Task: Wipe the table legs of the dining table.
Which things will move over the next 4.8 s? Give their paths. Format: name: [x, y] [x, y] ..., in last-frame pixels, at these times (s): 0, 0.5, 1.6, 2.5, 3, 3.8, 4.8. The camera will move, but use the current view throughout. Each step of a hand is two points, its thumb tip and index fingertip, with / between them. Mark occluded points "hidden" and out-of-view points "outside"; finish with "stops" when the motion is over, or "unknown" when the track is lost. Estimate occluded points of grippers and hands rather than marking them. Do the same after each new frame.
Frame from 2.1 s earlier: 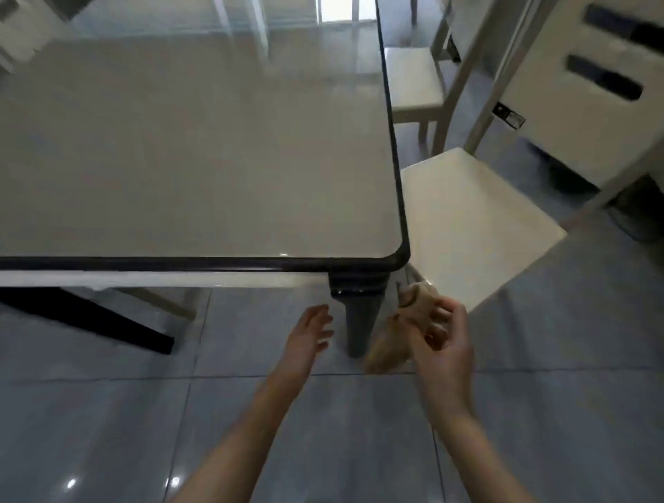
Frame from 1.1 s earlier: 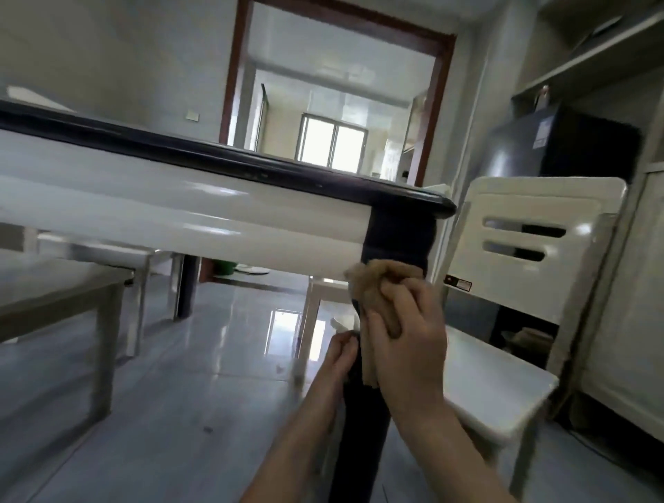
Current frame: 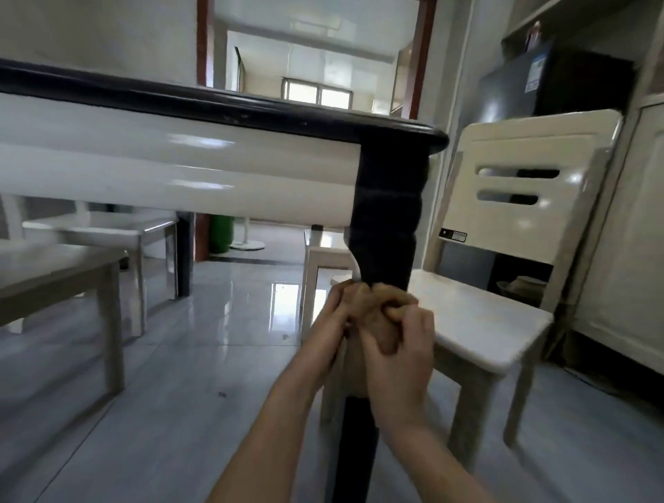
brown cleaning cloth: [371, 324] [374, 341] [381, 402] outside outside outside [378, 437]
left hand: [361, 290]/[371, 287] [357, 290]/[368, 283] [356, 287]/[364, 282] [375, 368]/[361, 347] [372, 368]/[361, 343] [370, 365]/[359, 342] [373, 368]/[364, 345]
right hand: [362, 327]/[379, 319] [374, 329]/[394, 332] [378, 374]/[392, 375] [355, 494]/[363, 478] outside outside [382, 413]/[388, 399]

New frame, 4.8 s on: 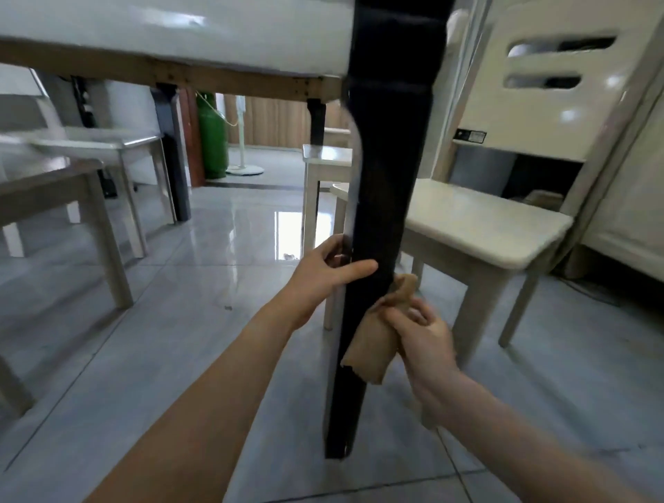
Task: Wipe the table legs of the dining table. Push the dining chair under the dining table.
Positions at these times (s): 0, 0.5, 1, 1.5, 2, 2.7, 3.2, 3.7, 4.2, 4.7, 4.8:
brown cleaning cloth: [379, 330] [362, 395] [351, 406] hidden hidden hidden outside outside stops
left hand: [375, 265]/[365, 243] [375, 267]/[365, 246] [348, 300]/[341, 280] unknown
right hand: [383, 311]/[389, 298] [365, 378]/[371, 370] [358, 399]/[371, 391] outside unknown

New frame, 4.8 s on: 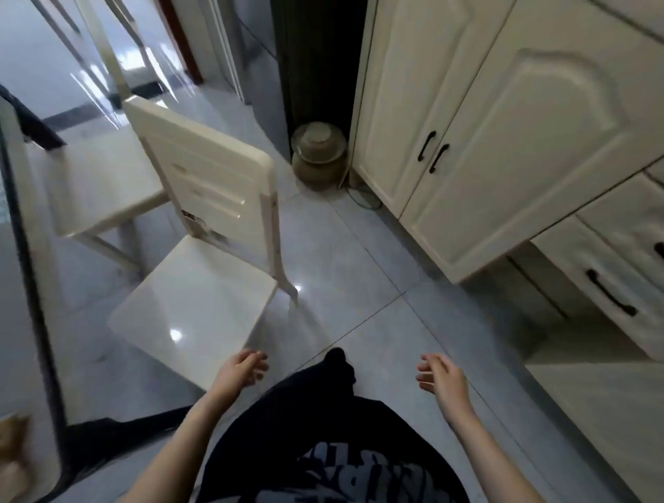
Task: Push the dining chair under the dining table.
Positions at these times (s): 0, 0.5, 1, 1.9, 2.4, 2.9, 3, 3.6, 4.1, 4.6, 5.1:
white dining chair: [214, 280] [214, 280] [214, 280] [207, 265] [210, 266] [203, 255] [201, 257] [164, 289] [132, 311] [98, 314] [87, 309]
left hand: [258, 358]/[266, 365] [330, 232]/[339, 233] [304, 212]/[295, 208] [212, 123]/[215, 159] [206, 141]/[238, 163] [204, 164]/[230, 180] [200, 167]/[225, 188] [132, 235]/[164, 263] [41, 297]/[81, 311] outside/[14, 323] outside/[11, 317]
right hand: [428, 359]/[419, 364] [464, 221]/[460, 227] [330, 84]/[330, 88] [170, 113]/[153, 124] [150, 110]/[156, 127] [169, 124]/[182, 114] [163, 129]/[179, 119] [114, 177]/[137, 168] [35, 212]/[69, 203] outside/[6, 206] outside

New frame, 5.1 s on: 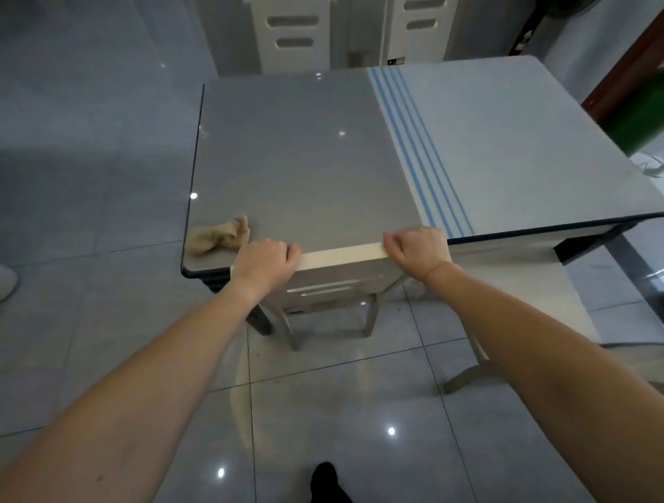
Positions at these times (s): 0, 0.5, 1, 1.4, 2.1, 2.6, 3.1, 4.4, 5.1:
white dining chair: [539, 311] [539, 311] [539, 311] [539, 311] [558, 327] [557, 331] [551, 310] [527, 257] [539, 261]
left hand: [292, 242]/[280, 267] [364, 361]/[371, 361] outside [514, 499]/outside outside outside outside [607, 191]/[603, 216] [630, 202]/[628, 226]
right hand: [387, 231]/[407, 256] [501, 410]/[489, 411] outside outside outside outside outside outside outside

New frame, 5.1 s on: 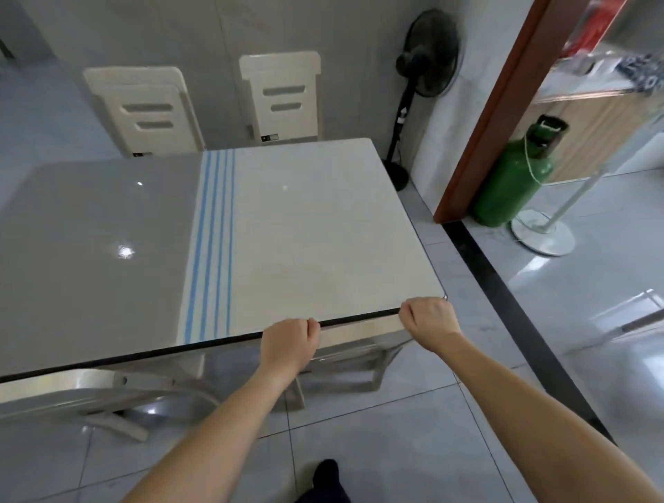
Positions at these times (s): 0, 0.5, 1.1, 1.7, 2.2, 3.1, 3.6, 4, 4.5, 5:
white dining chair: [348, 347] [351, 348] [335, 353] [335, 353] [335, 353] hidden hidden hidden hidden hidden
left hand: [310, 320]/[298, 349] [314, 323]/[312, 339] [421, 458]/[432, 470] [452, 370]/[459, 377] [491, 270]/[499, 271] [424, 179]/[428, 181] [394, 127]/[397, 128] [366, 90]/[369, 89] [303, 45]/[297, 50] [289, 55]/[281, 65]
right hand: [405, 302]/[413, 320] [426, 320]/[418, 321] outside [639, 413]/[627, 413] [626, 300]/[619, 303] [494, 159]/[491, 163] [449, 116]/[446, 119] [385, 60]/[382, 62] [309, 33]/[308, 28] [266, 46]/[258, 50]

